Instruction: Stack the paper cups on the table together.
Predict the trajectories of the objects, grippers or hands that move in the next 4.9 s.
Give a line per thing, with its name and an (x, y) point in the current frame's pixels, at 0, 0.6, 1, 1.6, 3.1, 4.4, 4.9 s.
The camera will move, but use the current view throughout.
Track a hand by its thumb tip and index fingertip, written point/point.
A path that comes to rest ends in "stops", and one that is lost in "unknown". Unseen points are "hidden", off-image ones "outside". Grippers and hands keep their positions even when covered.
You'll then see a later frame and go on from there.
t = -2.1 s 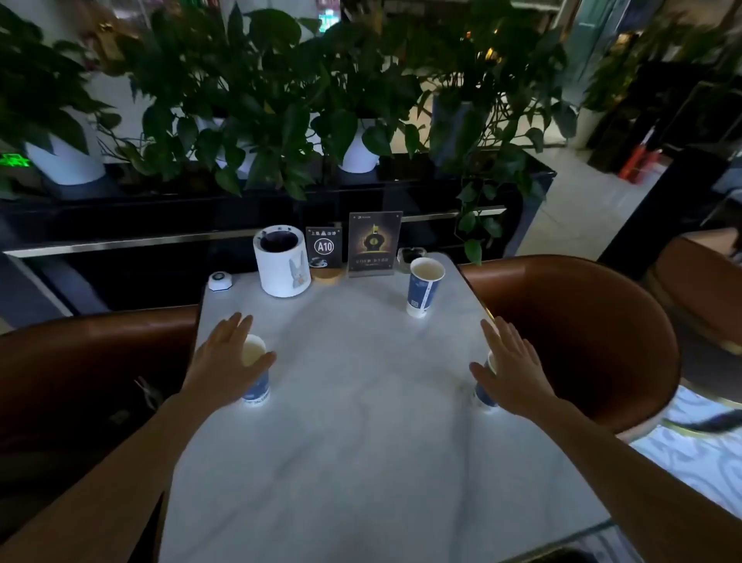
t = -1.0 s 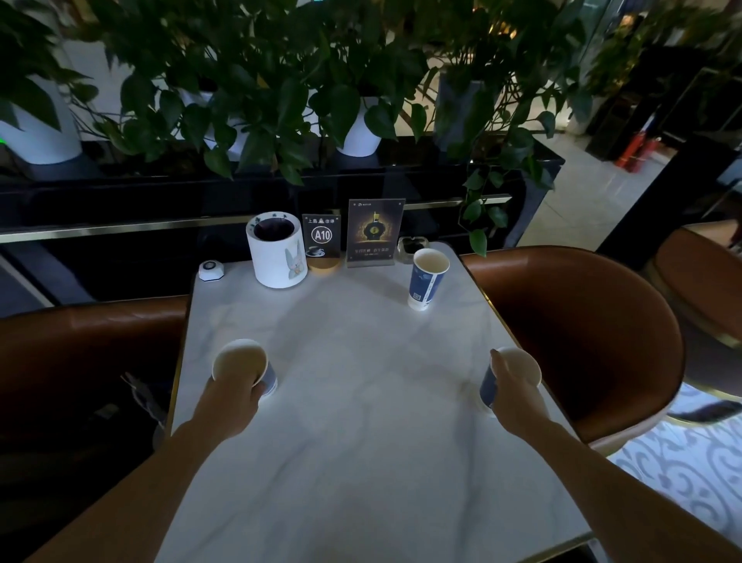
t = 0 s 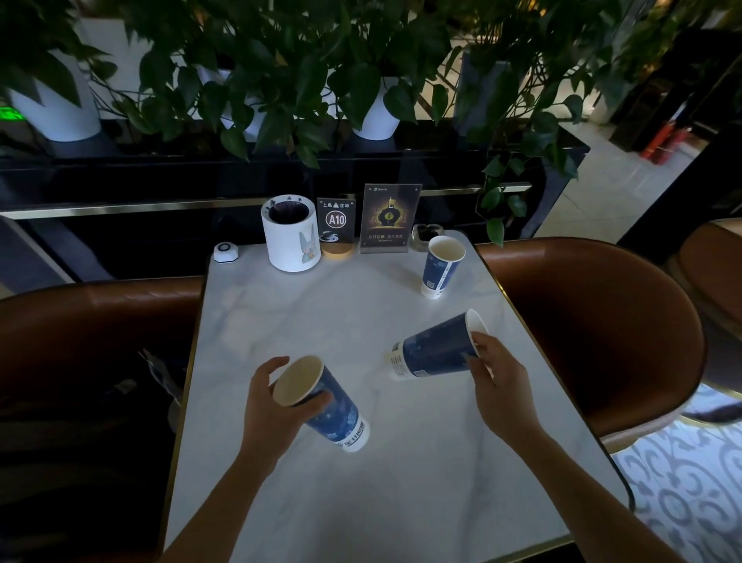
blue paper cup: (323, 403) (344, 420) (330, 448) (336, 469) (346, 418) (331, 387) (332, 414)
blue paper cup: (438, 347) (394, 338) (364, 367) (354, 404) (361, 370) (335, 352) (339, 370)
blue paper cup: (441, 266) (441, 266) (441, 266) (441, 266) (441, 266) hidden (433, 310)
left hand: (335, 398)/(294, 360) (360, 409)/(323, 371) (361, 426)/(338, 388) (384, 436)/(363, 392) (384, 403)/(361, 358) (359, 384)/(331, 349) (366, 402)/(336, 364)
right hand: (472, 351)/(470, 337) (450, 339)/(446, 336) (415, 358)/(412, 353) (369, 412)/(362, 418) (401, 380)/(387, 370) unknown

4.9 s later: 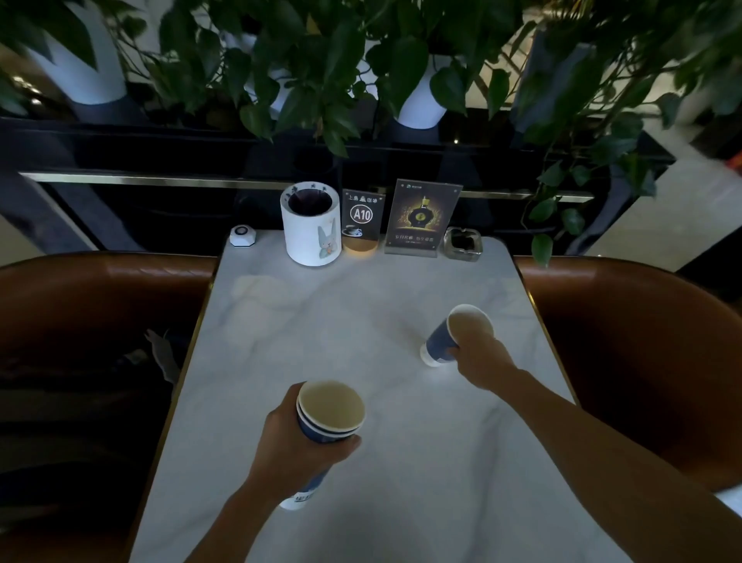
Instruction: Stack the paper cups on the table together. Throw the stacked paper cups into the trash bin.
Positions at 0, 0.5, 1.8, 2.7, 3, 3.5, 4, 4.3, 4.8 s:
blue paper cup: (313, 462) (308, 516) outside outside outside outside outside outside outside
blue paper cup: (329, 410) (330, 457) (350, 494) (464, 552) outside outside outside outside outside
blue paper cup: (453, 337) (429, 396) (347, 518) outside outside outside outside outside outside
left hand: (357, 448)/(329, 396) (354, 513)/(324, 444) (361, 559)/(356, 492) outside outside outside outside outside outside
right hand: (448, 348)/(463, 337) (434, 394)/(448, 402) (318, 535)/(343, 532) outside outside outside outside outside outside

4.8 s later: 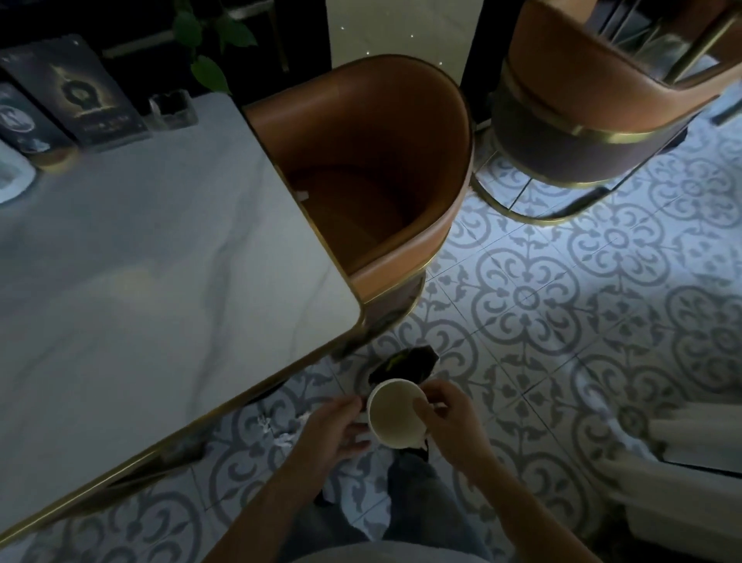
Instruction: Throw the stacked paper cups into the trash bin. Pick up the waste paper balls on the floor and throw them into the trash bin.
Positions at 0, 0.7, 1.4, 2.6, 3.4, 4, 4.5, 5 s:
blue paper cup: (394, 418) (415, 363) stops
blue paper cup: (397, 416) (417, 361) stops
blue paper cup: (399, 413) (418, 360) stops
left hand: (359, 397)/(368, 400) (407, 347)/(411, 345) (415, 353)/(416, 353) (307, 440)/(311, 434) (250, 443)/(251, 436) (281, 446)/(281, 438) (286, 458)/(290, 439) (282, 463)/(278, 448)
right hand: (414, 399)/(416, 393) (433, 358)/(431, 350) (435, 366)/(430, 361) (364, 427)/(359, 425) (290, 419)/(287, 418) (308, 416)/(299, 413) (314, 424)/(302, 418) (316, 420)/(307, 414)

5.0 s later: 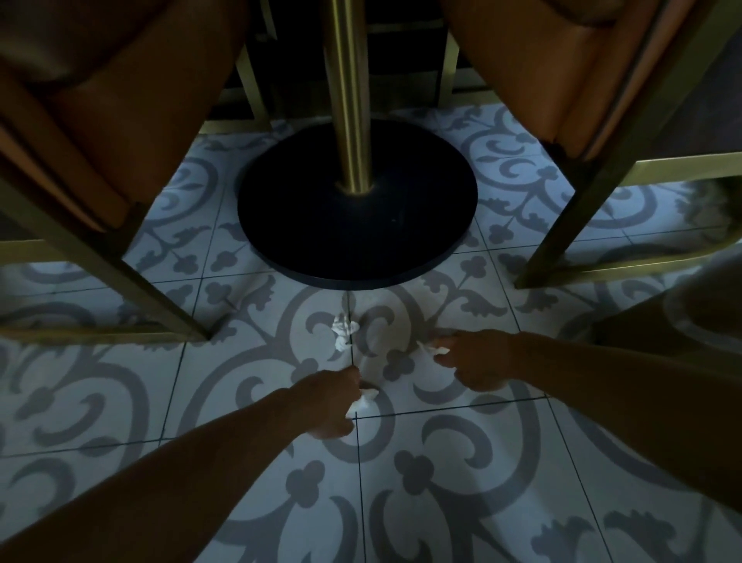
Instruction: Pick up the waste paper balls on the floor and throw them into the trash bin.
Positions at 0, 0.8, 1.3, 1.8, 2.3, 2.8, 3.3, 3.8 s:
crumpled white paper ball: (344, 331) (344, 331) (342, 341) (348, 348) (398, 321) (458, 288) (607, 229) outside
crumpled white paper ball: (362, 400) (305, 338) (281, 331) (290, 331) (335, 294) (393, 263) (536, 227) outside
small white paper scrap: (436, 349) (375, 313) (329, 327) (347, 343) (391, 321) (459, 287) (579, 227) outside
left hand: (352, 424)/(353, 391) (303, 349)/(303, 329) (284, 344)/(282, 333) (293, 347)/(290, 333) (331, 304)/(331, 289) (396, 287)/(394, 257) (514, 227)/(527, 227) outside
right hand: (458, 369)/(435, 352) (390, 332)/(370, 313) (340, 345)/(327, 329) (369, 350)/(355, 352) (417, 324)/(395, 325) (458, 286)/(443, 281) (622, 224)/(607, 209) outside

